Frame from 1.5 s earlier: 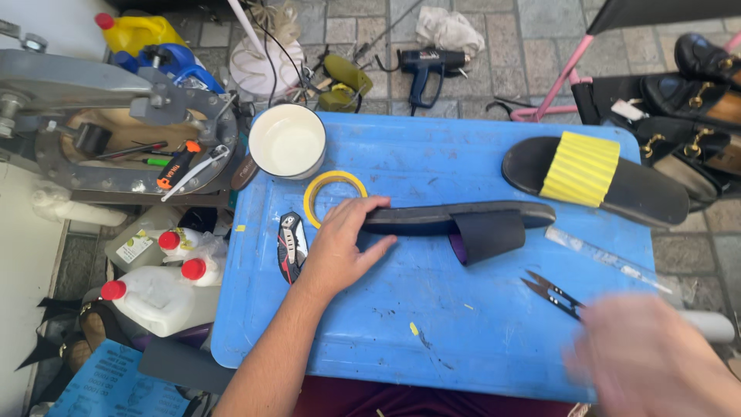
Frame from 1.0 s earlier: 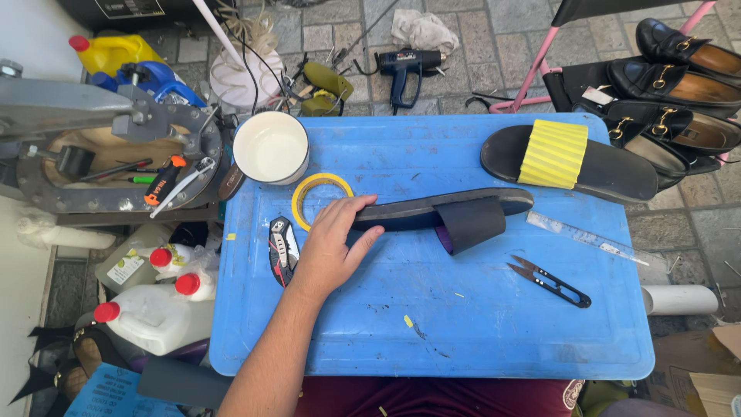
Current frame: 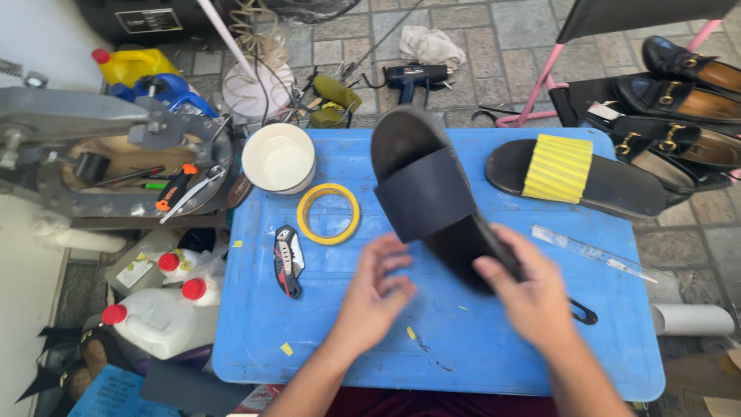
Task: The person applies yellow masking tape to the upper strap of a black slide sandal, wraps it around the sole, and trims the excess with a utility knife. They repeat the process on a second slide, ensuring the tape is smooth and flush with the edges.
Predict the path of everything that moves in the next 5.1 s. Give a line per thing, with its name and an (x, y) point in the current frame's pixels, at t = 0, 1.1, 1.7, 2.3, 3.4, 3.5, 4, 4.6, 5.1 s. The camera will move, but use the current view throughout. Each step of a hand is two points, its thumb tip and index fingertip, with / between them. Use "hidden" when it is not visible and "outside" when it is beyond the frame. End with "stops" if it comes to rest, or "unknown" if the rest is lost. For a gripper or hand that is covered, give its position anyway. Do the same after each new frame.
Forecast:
black slide sandal with dark strap: (442, 203) (443, 222) (443, 221) (447, 219) (444, 208) (449, 224) (465, 203) (454, 205) (449, 198)
yellow masking tape roll: (329, 213) (329, 213) (329, 213) (329, 213) (329, 213) (329, 213) (329, 213) (325, 210) (451, 252)
left hand: (411, 285)/(395, 238) (379, 240)/(371, 214) (381, 247)/(371, 216) (403, 261)/(405, 229) (427, 255)/(429, 182) (405, 269)/(432, 207) (442, 211)/(465, 177) (340, 237)/(328, 227) (404, 233)/(428, 233)
right hand: (477, 263)/(488, 227) (511, 220)/(514, 200) (513, 221)/(513, 208) (513, 220)/(514, 204) (465, 273)/(454, 264) (485, 254)/(474, 248) (501, 236)/(497, 226) (495, 241)/(493, 225) (499, 232)/(498, 211)

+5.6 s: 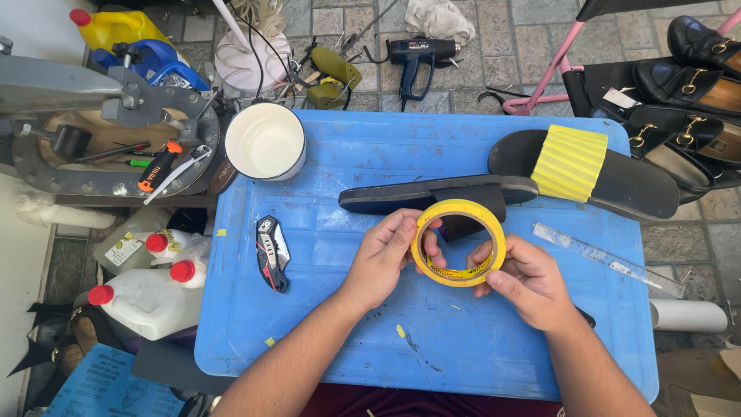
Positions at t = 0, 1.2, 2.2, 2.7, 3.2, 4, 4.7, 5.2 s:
black slide sandal with dark strap: (440, 193) (440, 193) (440, 193) (440, 193) (433, 164) (450, 219) (446, 226) (440, 222)
yellow masking tape roll: (459, 242) (483, 251) (488, 265) (512, 227) (508, 208) (576, 207) (526, 249) (532, 249)
left hand: (410, 219)/(439, 226) (433, 258)/(426, 234) (432, 258)/(436, 261) (412, 241)/(412, 247) (417, 192)/(410, 187) (419, 219)/(430, 195) (443, 252)/(432, 247) (426, 254)/(418, 250)
right hand: (495, 274)/(483, 257) (498, 251)/(502, 226) (492, 268)/(517, 225) (528, 247)/(538, 215) (533, 231)/(534, 203) (547, 237)/(562, 219) (508, 262)/(519, 241) (553, 267)/(560, 244)

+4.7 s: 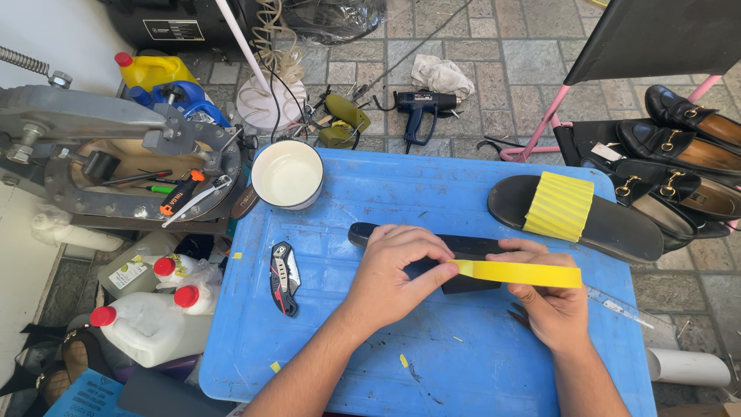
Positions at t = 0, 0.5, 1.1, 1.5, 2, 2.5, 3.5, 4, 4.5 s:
yellow masking tape roll: (528, 273) (534, 274) (552, 284) (552, 286) (552, 293) (555, 295) stops
left hand: (453, 272)/(442, 267) (437, 274)/(429, 270) (435, 281)/(426, 282) (433, 282)/(425, 284) (433, 284)/(422, 286) (431, 284)/(421, 287) (430, 283)/(422, 286) (430, 282)/(400, 295) (431, 279)/(422, 264)
right hand: (512, 286)/(522, 266) (553, 292)/(559, 270) (581, 301)/(580, 275) (585, 305)/(581, 279) (591, 317)/(578, 285) (596, 316)/(573, 289) (594, 317)/(585, 283) stops

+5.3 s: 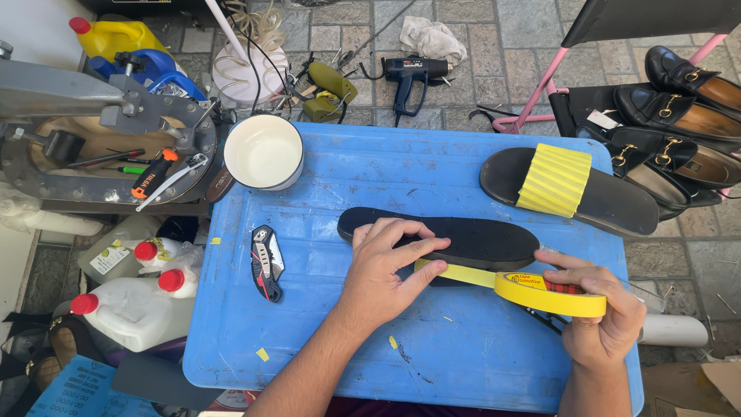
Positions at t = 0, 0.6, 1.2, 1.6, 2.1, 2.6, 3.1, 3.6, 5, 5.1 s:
black slide sandal with dark strap: (449, 239) (452, 239) (456, 237) (458, 235) (465, 236) (463, 232) (462, 233) (455, 247) stops
yellow masking tape roll: (550, 294) (553, 295) (558, 290) (558, 282) (561, 283) (563, 271) (562, 269) (565, 261) (577, 245) (582, 245)
left hand: (444, 272)/(445, 246) (446, 268)/(446, 243) (447, 265)/(449, 241) (451, 259)/(461, 241) (476, 264)/(457, 243) (443, 256)/(476, 230) (436, 259)/(473, 235) (526, 262)/(487, 237) (527, 264)/(543, 246) (527, 262)/(542, 244)
right hand: (583, 311)/(589, 278) (582, 318)/(593, 285) (589, 307)/(595, 281) (586, 293)/(590, 275) (588, 291)/(595, 272) (589, 282)/(596, 266) (589, 279)/(601, 261) (586, 272)/(601, 254) (542, 316)/(566, 290) (538, 329)/(556, 300)

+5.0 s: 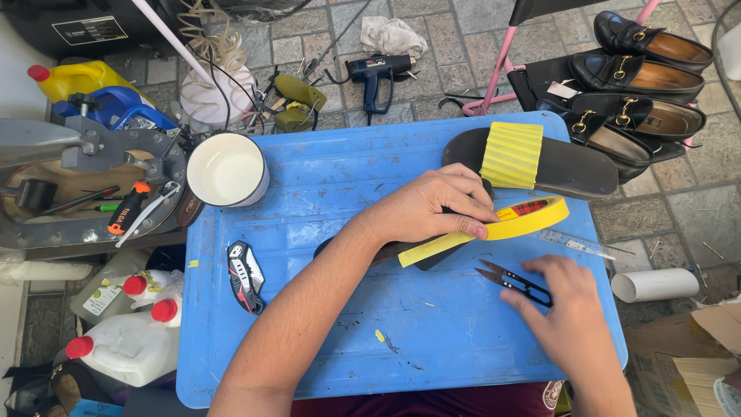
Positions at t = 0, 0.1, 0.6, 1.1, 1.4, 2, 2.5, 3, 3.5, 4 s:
black slide sandal with dark strap: (415, 234) (415, 234) (413, 234) (413, 235) (413, 235) (412, 236) (419, 230) (414, 231) (419, 223) (400, 222)
yellow masking tape roll: (524, 217) (529, 216) (526, 211) (524, 213) (525, 213) (529, 206) (491, 144) (371, 168) (355, 167) (355, 167)
black thread snips: (516, 283) (515, 283) (495, 278) (490, 269) (488, 267) (488, 272) (521, 246) stops
left hand: (483, 242)/(496, 222) (482, 240)/(495, 220) (481, 234)/(495, 217) (481, 235)/(493, 220) (482, 234)/(493, 221) (482, 228)/(495, 213) (465, 177)/(472, 159) (384, 200)/(373, 191) (394, 274)/(406, 212) (379, 283)/(385, 204)
right hand: (512, 291)/(531, 262) (510, 304)/(522, 274) (503, 297)/(491, 269) (495, 268)/(476, 251) (494, 264)/(473, 249) (491, 269)/(478, 254) (487, 281)/(511, 252) (446, 254)/(444, 246) (460, 227)/(452, 218) (514, 259)/(534, 242)

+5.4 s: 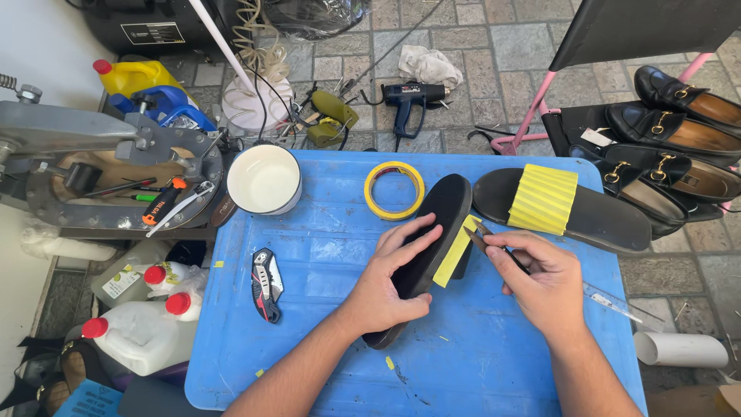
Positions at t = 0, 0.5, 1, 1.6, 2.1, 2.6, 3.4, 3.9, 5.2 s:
black slide sandal with dark strap: (426, 255) (425, 255) (424, 255) (421, 256) (420, 256) (420, 256) (418, 256) (419, 257) (426, 233)
black thread snips: (500, 248) (487, 261) (481, 264) (479, 267) (473, 269) (461, 276) (457, 282) (456, 285) (471, 291)
left hand: (425, 304)/(442, 230) (424, 301)/(441, 227) (424, 302)/(441, 228) (423, 303)/(440, 230) (423, 302)/(439, 229) (424, 302)/(439, 229) (424, 301)/(438, 228) (424, 302)/(439, 229) (419, 287)/(408, 247)
right hand: (493, 255)/(491, 241) (477, 267)/(476, 253) (474, 271)/(472, 258) (473, 272)/(471, 258) (468, 275)/(467, 261) (465, 294)/(457, 275) (459, 304)/(453, 287) (457, 304)/(451, 289) (482, 288)/(483, 289)

